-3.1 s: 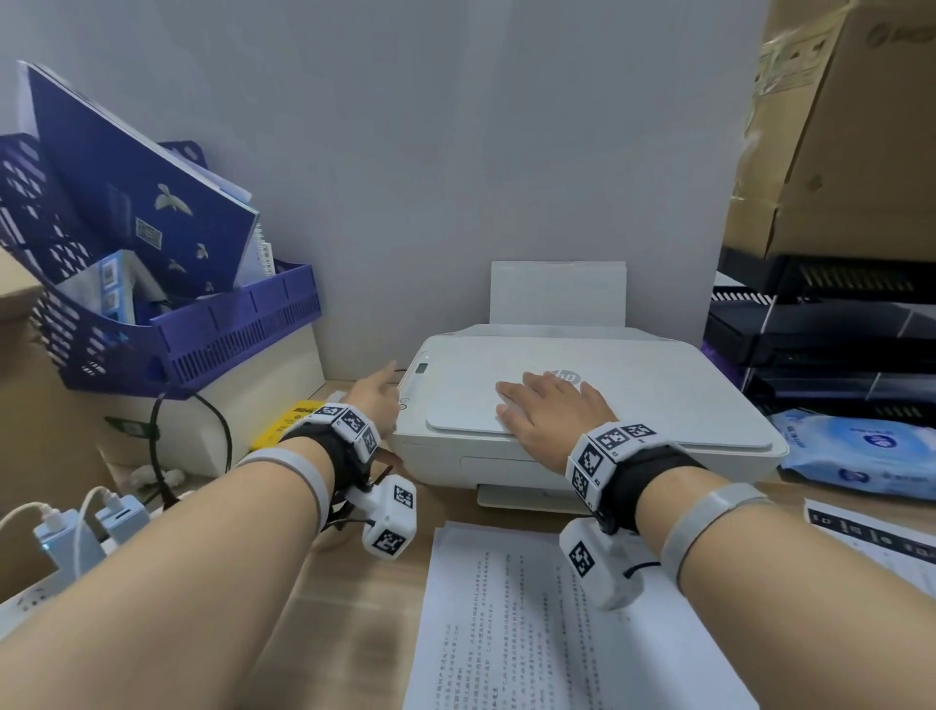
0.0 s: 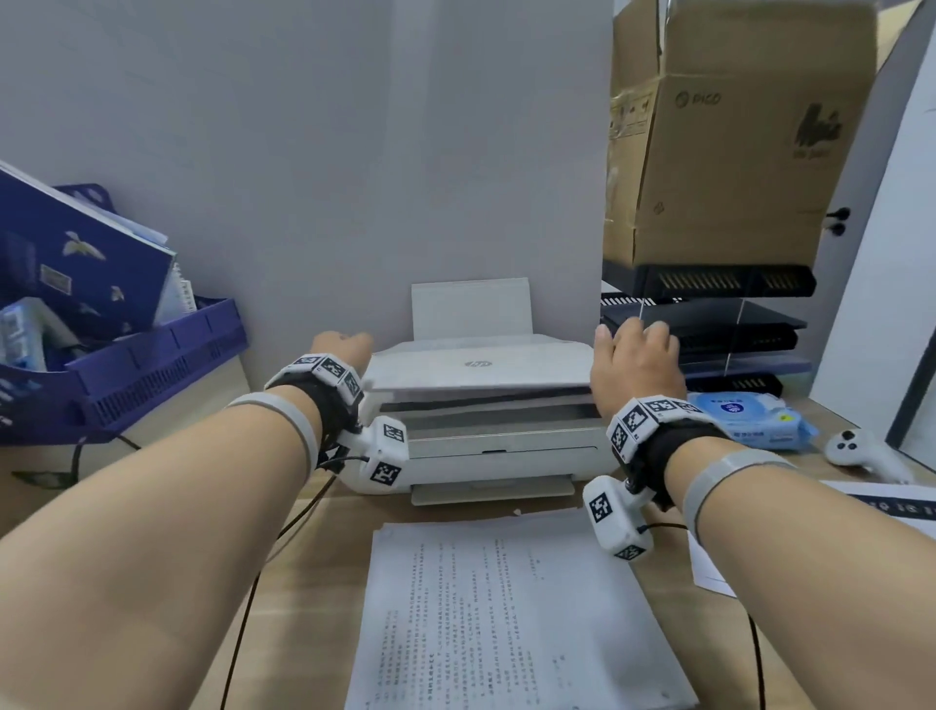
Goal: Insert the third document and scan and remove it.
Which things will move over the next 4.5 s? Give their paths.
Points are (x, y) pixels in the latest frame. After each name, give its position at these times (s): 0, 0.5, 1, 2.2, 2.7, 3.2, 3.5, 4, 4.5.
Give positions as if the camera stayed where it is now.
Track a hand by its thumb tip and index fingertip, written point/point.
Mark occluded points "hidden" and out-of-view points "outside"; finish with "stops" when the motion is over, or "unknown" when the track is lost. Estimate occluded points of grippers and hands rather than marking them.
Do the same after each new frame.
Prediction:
white printer scanner lid: (483, 365) (483, 295) (472, 271) stops
printed sheet with black stripe: (490, 407) (490, 407) (475, 390) (624, 397) (844, 486) (839, 545) (861, 540) (725, 543) (725, 543)
sheet with plain text paragraphs: (505, 618) (505, 618) (505, 618) (505, 618) (505, 618) (505, 618) (505, 618) (522, 579) (535, 518)
left hand: (363, 346)/(360, 362) (376, 268)/(353, 276) (424, 301)/(389, 286) (568, 381)/(557, 377) (758, 464)/(750, 441) (749, 518)/(703, 467) (672, 521)/(659, 509) (522, 612)/(542, 578) (509, 578)/(496, 520)
right hand: (604, 330)/(627, 341) (556, 387)/(567, 375) (520, 390)/(575, 371) (712, 400)/(707, 411) outside outside (796, 555)/(791, 559) (640, 584)/(645, 601) (649, 552)/(634, 562)

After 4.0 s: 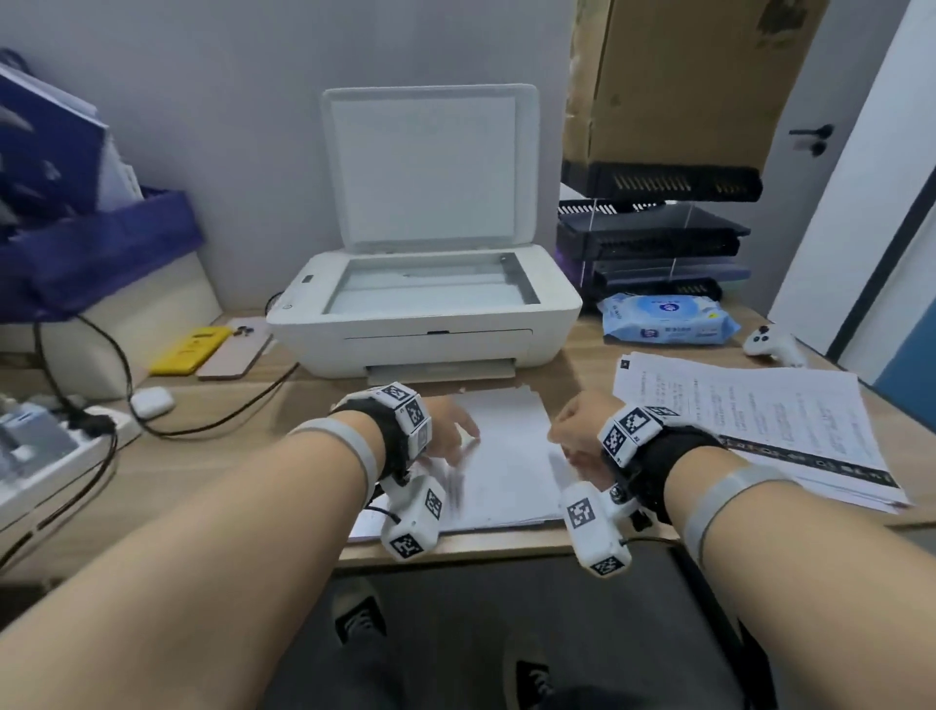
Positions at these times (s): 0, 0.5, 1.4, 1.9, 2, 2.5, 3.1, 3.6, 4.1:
white printer scanner lid: (431, 167) (431, 167) (431, 167) (431, 167) (431, 167) (431, 164) (431, 167) (430, 242) (442, 279)
sheet with plain text paragraphs: (475, 461) (485, 406) (435, 286) (432, 289) (431, 287) (427, 282) (427, 282) (427, 282) hidden
left hand: (454, 459)/(475, 438) (441, 428)/(435, 387) (337, 283)/(344, 277) (353, 297)/(348, 295) (354, 295)/(349, 286) (352, 195)/(327, 170) (324, 183)/(335, 174) (282, 277)/(304, 261) (277, 294)/(298, 282)
right hand: (554, 436)/(558, 450) (559, 406)/(547, 416) (503, 271)/(504, 262) (512, 291)/(517, 296) (516, 290)/(518, 291) (441, 192)/(445, 171) (395, 142)/(398, 92) (373, 262)/(374, 248) (382, 290)/(385, 283)

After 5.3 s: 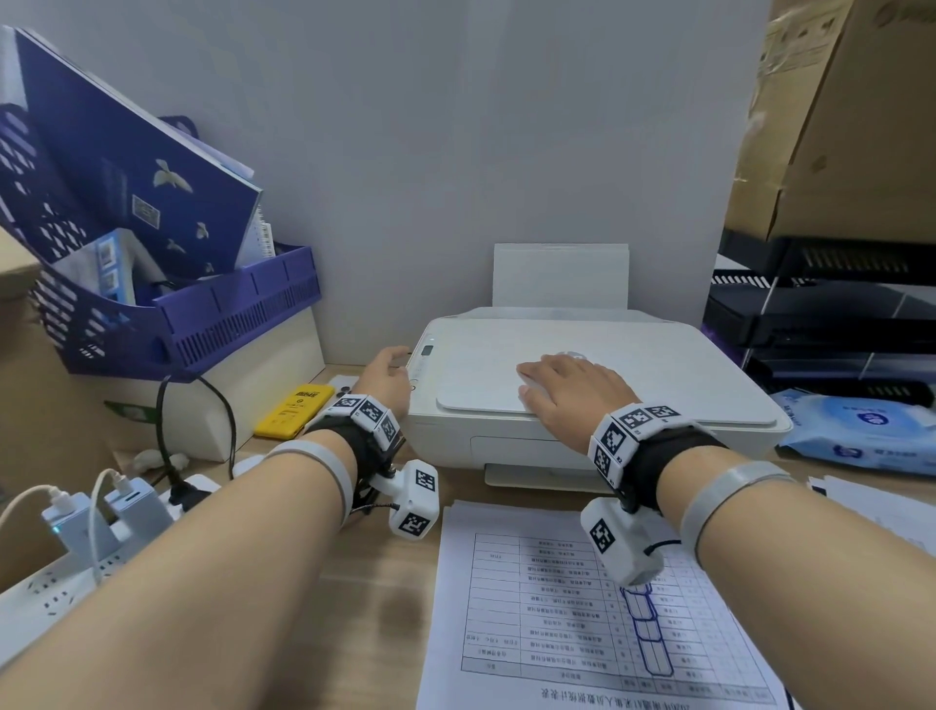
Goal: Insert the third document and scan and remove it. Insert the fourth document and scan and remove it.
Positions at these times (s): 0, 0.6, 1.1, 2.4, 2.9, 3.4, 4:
white printer scanner lid: (592, 369) (592, 369) (592, 369) (571, 364) (578, 342) (590, 303) (579, 231)
left hand: (398, 368)/(402, 343) (400, 368)/(407, 350) (398, 371)/(408, 354) (486, 351)/(470, 364) (461, 308)/(462, 307) (437, 251)/(442, 258) (491, 227)/(482, 228)
right hand: (528, 385)/(522, 369) (528, 386)/(522, 369) (528, 385)/(522, 367) (691, 402)/(726, 366) (754, 337)/(796, 329) (816, 289)/(784, 325) (655, 355)/(671, 365)

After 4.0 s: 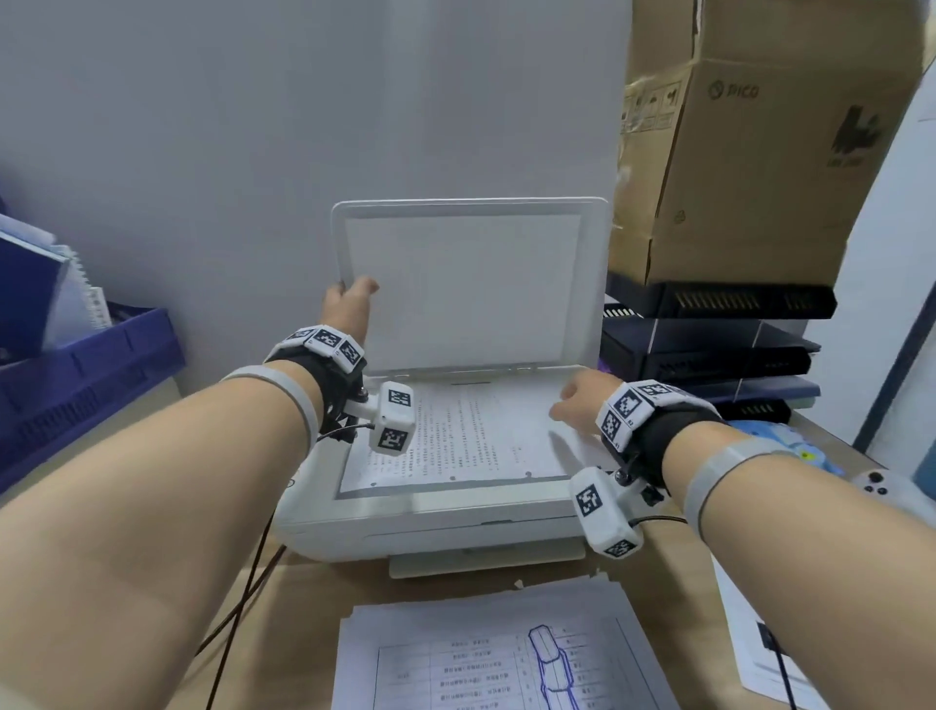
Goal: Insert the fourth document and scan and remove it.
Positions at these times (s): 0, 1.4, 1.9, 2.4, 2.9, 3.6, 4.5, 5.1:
sheet with plain text paragraphs: (468, 435) (607, 451) (680, 416) (919, 510) outside (838, 629) stops
table sheet with blue drawing: (497, 659) (497, 659) (497, 659) (497, 659) (497, 659) outside outside outside
left hand: (375, 289)/(367, 287) (603, 468)/(543, 455) (585, 398)/(587, 380) (879, 530)/outside (858, 638)/(864, 631) (579, 664)/(560, 652) outside/(524, 668) (495, 672)/(484, 605)
right hand: (555, 411)/(571, 420) (666, 443)/(672, 465) (703, 421)/(689, 453) outside outside (677, 663)/(684, 672) (625, 646)/(677, 678) (647, 650)/(651, 655)

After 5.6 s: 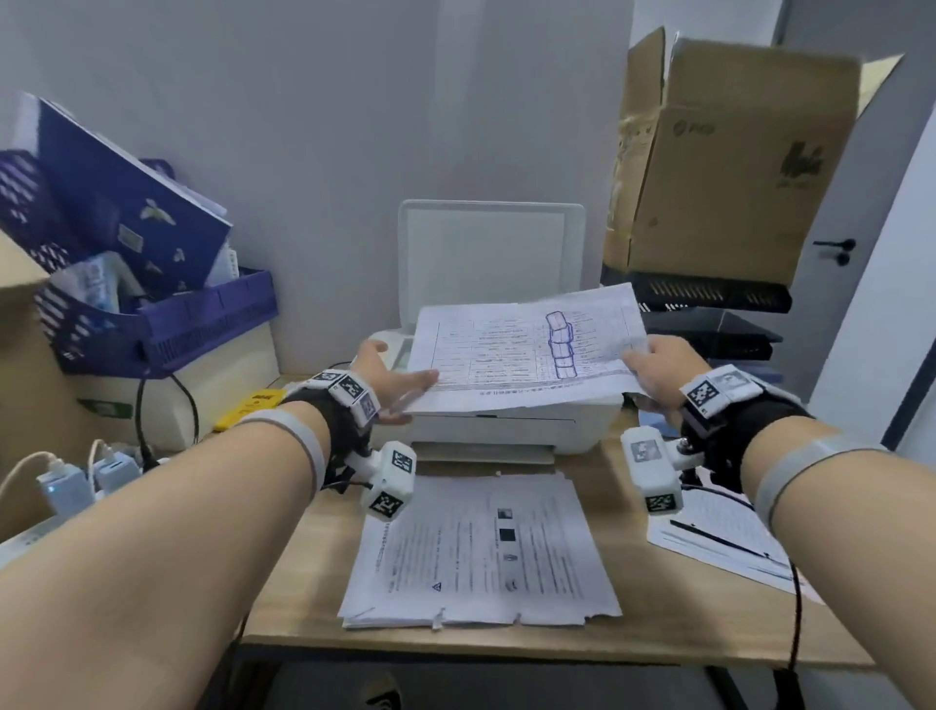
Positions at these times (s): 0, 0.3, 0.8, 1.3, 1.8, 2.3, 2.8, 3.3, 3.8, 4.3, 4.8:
white printer scanner lid: (491, 261) (491, 261) (491, 261) (491, 261) (485, 266) (485, 263) (488, 321) (484, 359) stops
table sheet with blue drawing: (526, 351) (491, 333) (480, 359) (480, 359) (463, 362) stops
left hand: (440, 377)/(392, 344) (407, 348)/(419, 340) (425, 374)/(408, 372) (428, 371)/(414, 371) (413, 282)/(390, 264) (399, 279)/(401, 273) (352, 344)/(373, 337) (346, 383)/(364, 362) (342, 384)/(368, 358) (341, 373)/(352, 357) (341, 373)/(353, 357)
right hand: (627, 356)/(618, 365) (586, 361)/(598, 338) (551, 385)/(554, 385) (552, 384)/(557, 381) (492, 298)/(503, 274) (454, 258)/(469, 203) (426, 325)/(459, 329) (456, 377)/(466, 373) stops

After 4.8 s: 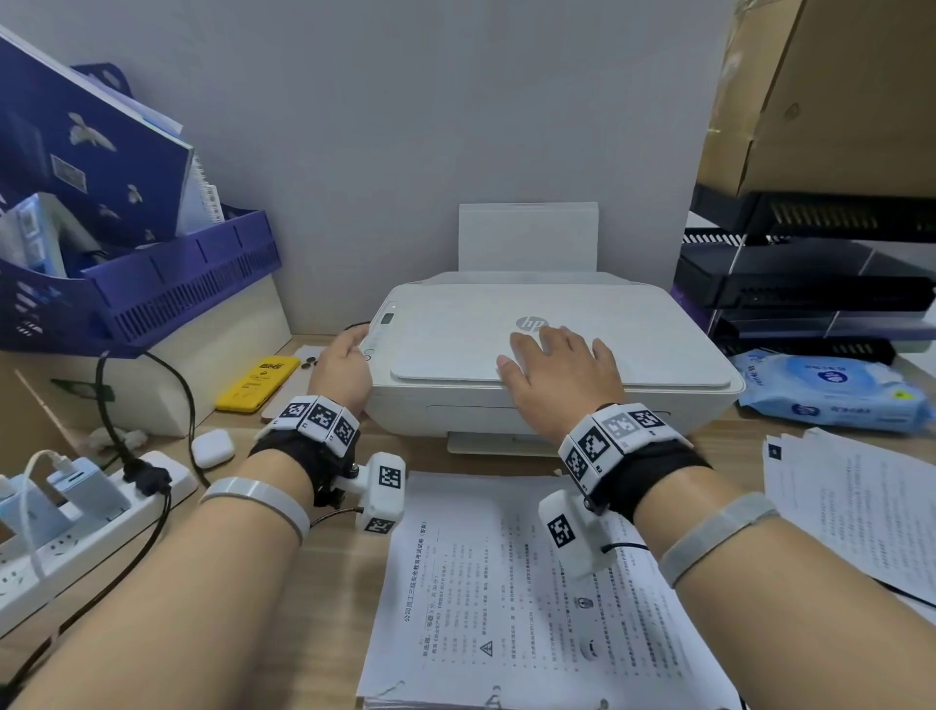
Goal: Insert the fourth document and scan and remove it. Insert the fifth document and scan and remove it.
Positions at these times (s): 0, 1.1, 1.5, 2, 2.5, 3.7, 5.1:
white printer scanner lid: (548, 334) (548, 334) (548, 334) (550, 332) (552, 288) (544, 187) (547, 192)
table sheet with blue drawing: (514, 333) (514, 333) (514, 333) (514, 333) (514, 333) (526, 331) (604, 342)
left hand: (352, 348)/(367, 324) (352, 349)/(365, 324) (373, 342)/(376, 328) (446, 321)/(438, 320) (414, 255)/(417, 246) (463, 236)/(414, 232) (581, 360)/(545, 356)
right hand: (508, 357)/(515, 338) (542, 359)/(540, 338) (629, 366)/(628, 367) (680, 362)/(658, 345) (700, 312)/(693, 299) (593, 354)/(605, 337) (687, 360)/(744, 367)

